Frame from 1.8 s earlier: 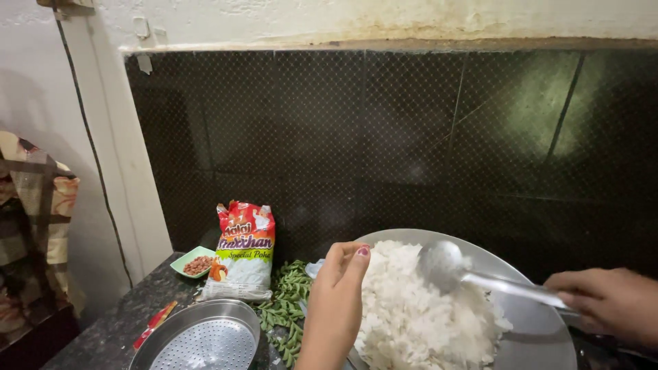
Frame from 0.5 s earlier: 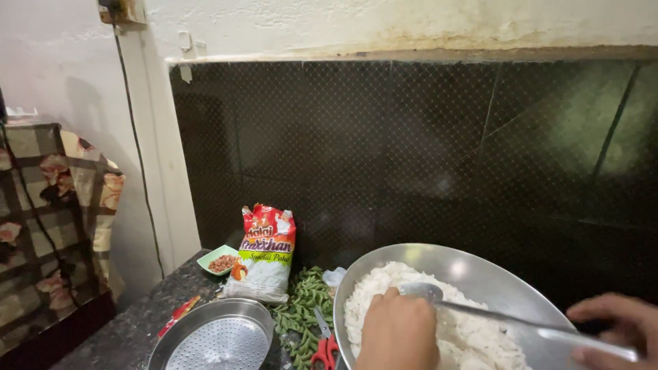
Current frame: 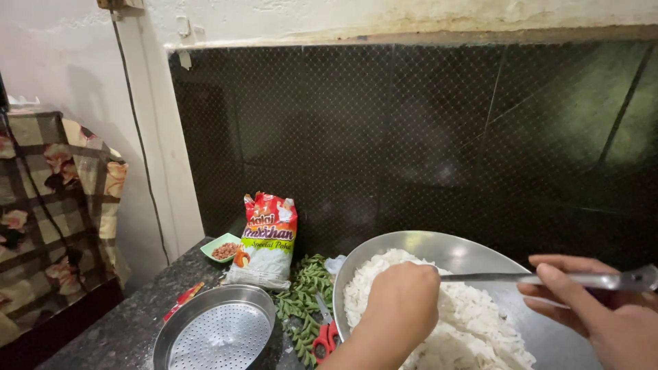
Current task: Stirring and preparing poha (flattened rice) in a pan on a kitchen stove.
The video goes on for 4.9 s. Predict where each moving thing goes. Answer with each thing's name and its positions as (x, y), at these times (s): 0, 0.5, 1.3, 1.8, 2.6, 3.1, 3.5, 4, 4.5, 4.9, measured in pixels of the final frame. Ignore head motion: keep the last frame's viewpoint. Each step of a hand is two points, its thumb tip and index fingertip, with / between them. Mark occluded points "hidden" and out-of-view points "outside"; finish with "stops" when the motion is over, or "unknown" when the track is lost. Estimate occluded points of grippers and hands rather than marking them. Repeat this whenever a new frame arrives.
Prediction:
perforated steel skimmer spoon: (499, 277) (497, 302) (490, 319) (475, 322) (473, 320) (457, 318) (451, 321) (463, 321) (482, 322) (497, 332)
left hand: (421, 299)/(422, 299) (448, 287)/(441, 288) (429, 278)/(443, 276) (403, 275)/(425, 269) (397, 255)/(395, 263) (393, 261)/(397, 260) (393, 267)/(398, 260) (407, 268)/(417, 262) (428, 278)/(435, 285) (445, 302)/(452, 295)
right hand: (551, 262)/(545, 264) (540, 300)/(538, 301) (534, 326)/(539, 324) (532, 345)/(538, 338) (530, 354)/(538, 344) (511, 339)/(523, 337) (503, 338)/(510, 337) (509, 332)/(513, 331) (515, 331)/(510, 324) (520, 340)/(521, 333)

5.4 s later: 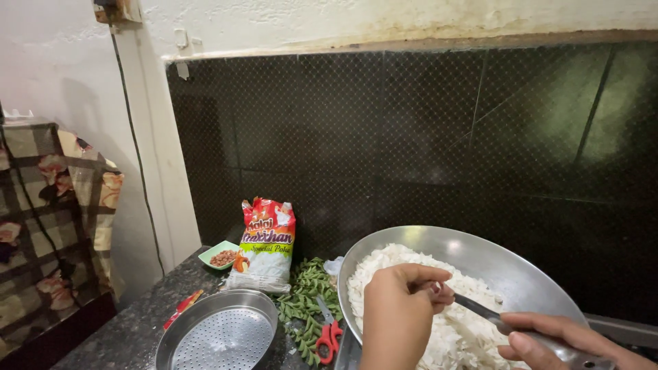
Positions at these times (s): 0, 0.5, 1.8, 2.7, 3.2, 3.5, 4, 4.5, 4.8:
perforated steel skimmer spoon: (491, 316) (495, 308) (541, 254) (531, 251) (562, 331) (489, 307) (517, 279) (531, 222) (515, 284)
left hand: (433, 282)/(446, 277) (428, 288)/(432, 284) (389, 258)/(388, 216) (386, 252)/(391, 221) (390, 258)/(395, 230) (390, 259)/(395, 231) (387, 258)/(392, 231) (386, 255)/(392, 231) (376, 259)/(383, 229)
right hand: (511, 328)/(514, 322) (532, 317)/(529, 312) (613, 257)/(571, 238) (586, 253)/(598, 269) (631, 333)/(614, 326) (536, 310)/(557, 331) (590, 287)/(591, 301) (586, 230)/(560, 212) (558, 281)/(540, 273)

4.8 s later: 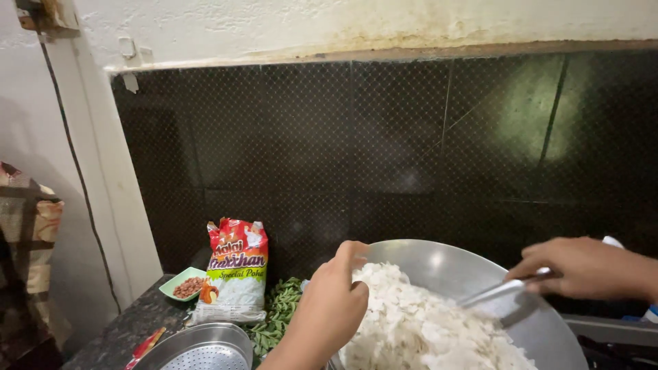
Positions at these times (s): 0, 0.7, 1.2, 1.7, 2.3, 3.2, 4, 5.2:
perforated steel skimmer spoon: (493, 292) (495, 272) (549, 305) (488, 304) (438, 340) (495, 297) (516, 306) (512, 243)
left hand: (358, 285)/(362, 250) (357, 285)/(361, 248) (371, 284)/(373, 250) (366, 282)/(368, 249) (372, 259)/(367, 243) (385, 251)/(374, 249) (380, 250)/(371, 248) (383, 254)/(376, 252)
right hand: (534, 286)/(516, 279) (555, 273)/(577, 295) (605, 303)/(577, 288) (551, 307)/(566, 327) (523, 362)/(468, 335) (548, 306)/(514, 288) (566, 307)/(545, 295) (572, 256)/(541, 239)

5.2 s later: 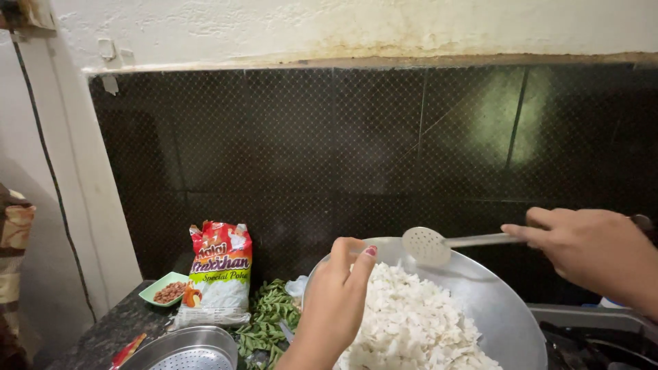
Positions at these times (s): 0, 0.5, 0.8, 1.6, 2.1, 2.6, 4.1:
perforated steel skimmer spoon: (488, 239) (474, 316) (454, 291) (526, 321) (472, 293) (496, 255) (476, 227)
left hand: (368, 250)/(361, 249) (362, 250)/(356, 249) (361, 249)/(356, 249) (368, 252)/(363, 255) (363, 251)/(359, 250) (366, 245)/(359, 251) (342, 247)/(343, 253)
right hand: (541, 250)/(514, 234) (504, 313)/(500, 312) (498, 292)/(510, 310) (583, 302)/(558, 295) (529, 297)/(542, 320) (553, 262)/(541, 249) (521, 221)/(501, 226)

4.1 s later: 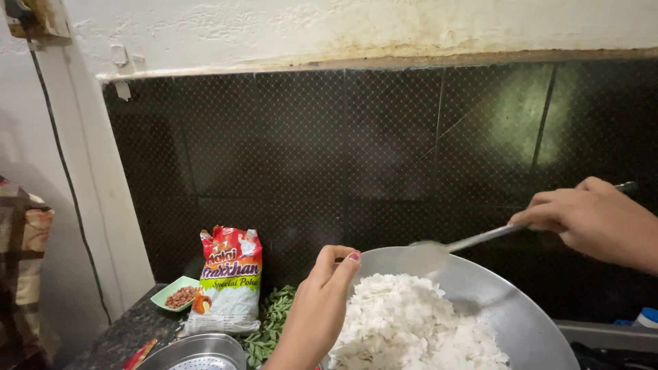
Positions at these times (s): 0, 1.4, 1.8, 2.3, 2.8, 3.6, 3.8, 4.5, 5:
perforated steel skimmer spoon: (488, 235) (542, 280) (468, 350) (496, 278) (441, 300) (461, 260) (421, 282) (400, 291) (384, 290)
left hand: (350, 256)/(351, 262) (376, 254)/(376, 259) (373, 259)/(372, 264) (367, 255)/(366, 261) (378, 260)/(378, 263) (470, 297)/(459, 253) (484, 288)/(466, 258) (449, 289)/(442, 274) (423, 307)/(423, 278)
right hand: (536, 230)/(515, 235) (603, 283)/(582, 266) (516, 364)/(513, 361) (563, 301)/(565, 319) (485, 313)/(480, 309) (490, 246)/(496, 232) (467, 269)/(459, 252) (447, 276)/(429, 256) (428, 289)/(412, 266)

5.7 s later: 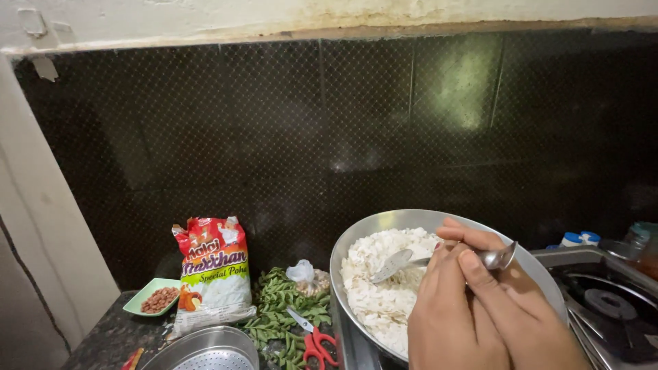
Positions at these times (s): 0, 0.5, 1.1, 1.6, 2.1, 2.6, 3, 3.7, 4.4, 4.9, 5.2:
perforated steel skimmer spoon: (426, 262) (425, 264) (469, 252) (499, 243) (477, 188) (474, 224) (493, 253) (470, 214) (471, 276) (483, 249) (491, 199)
left hand: (478, 270)/(469, 241) (481, 274)/(478, 249) (506, 256)/(497, 234) (536, 245)/(513, 233) (417, 228)/(401, 229) (421, 228)/(407, 229) (429, 227)/(414, 228) (436, 225)/(422, 232) (435, 226)/(417, 233) (432, 226)/(418, 234) (425, 222)/(415, 238)
right hand: (471, 254)/(450, 237) (471, 256)/(446, 238) (505, 216)/(479, 221) (517, 249)/(485, 241) (528, 188)/(501, 178) (525, 217)/(496, 211) (522, 241)/(506, 236) (507, 205)/(512, 213) (513, 268)/(519, 277) (522, 230)/(508, 236) (532, 189)/(506, 185)

